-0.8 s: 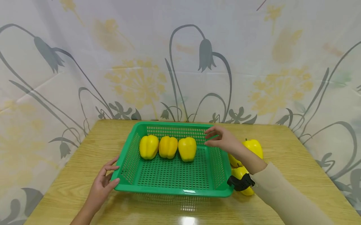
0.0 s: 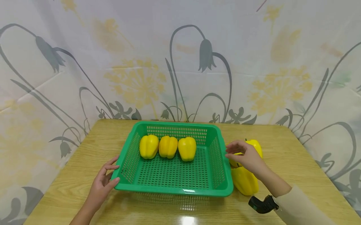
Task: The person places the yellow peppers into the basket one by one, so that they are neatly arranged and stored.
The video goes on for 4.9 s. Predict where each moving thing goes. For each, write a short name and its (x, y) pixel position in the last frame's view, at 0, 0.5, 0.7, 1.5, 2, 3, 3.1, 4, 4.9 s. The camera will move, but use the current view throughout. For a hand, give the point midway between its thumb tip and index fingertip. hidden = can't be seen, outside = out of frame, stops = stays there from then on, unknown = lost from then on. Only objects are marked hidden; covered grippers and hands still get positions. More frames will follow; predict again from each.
yellow bell pepper: (245, 181) (245, 181) (245, 181) (243, 178) (245, 168) (236, 155) (234, 154) (207, 147) (170, 154)
right hand: (227, 151) (238, 162) (243, 167) (243, 168) (248, 159) (238, 145) (235, 144) (208, 137) (172, 144)

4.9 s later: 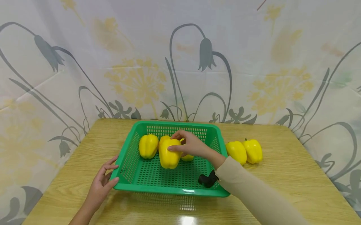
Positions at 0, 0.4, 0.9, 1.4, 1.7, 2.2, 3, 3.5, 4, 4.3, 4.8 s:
yellow bell pepper: (170, 154) (158, 160) (149, 167) (144, 168) stops
right hand: (172, 144) (159, 151) (149, 159) (148, 162) (149, 162) (154, 152) (177, 139) (199, 141) (219, 147) (229, 150) (242, 153)

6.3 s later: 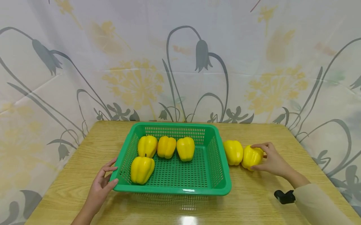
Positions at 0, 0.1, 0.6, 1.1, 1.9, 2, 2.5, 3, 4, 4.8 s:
yellow bell pepper: (252, 157) (253, 157) (253, 153) (249, 150) (230, 150) (229, 149) (220, 148) (205, 148) (171, 161) (164, 171)
right hand: (251, 157) (252, 157) (254, 154) (251, 151) (233, 149) (233, 149) (223, 149) (206, 148) (172, 160) (168, 167)

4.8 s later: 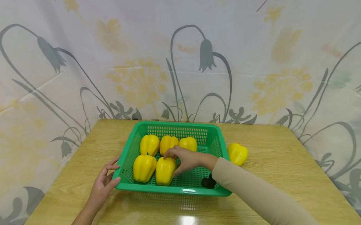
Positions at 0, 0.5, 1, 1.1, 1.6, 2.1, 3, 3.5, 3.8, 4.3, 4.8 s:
yellow bell pepper: (237, 154) (237, 154) (237, 154) (237, 154) (237, 154) (237, 154) (240, 153) (245, 146) (245, 144) (243, 143) (228, 141)
right hand: (170, 167) (184, 153) (207, 153) (212, 153) (231, 151) (235, 156) (239, 156) (244, 149) (244, 147) (241, 146) (225, 142)

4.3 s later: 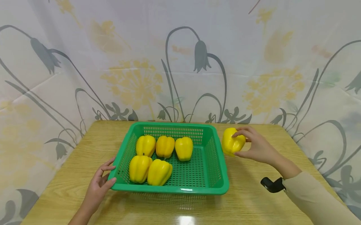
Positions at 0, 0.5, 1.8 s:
yellow bell pepper: (234, 141) (217, 139) (181, 166)
right hand: (236, 145) (220, 141) (182, 167)

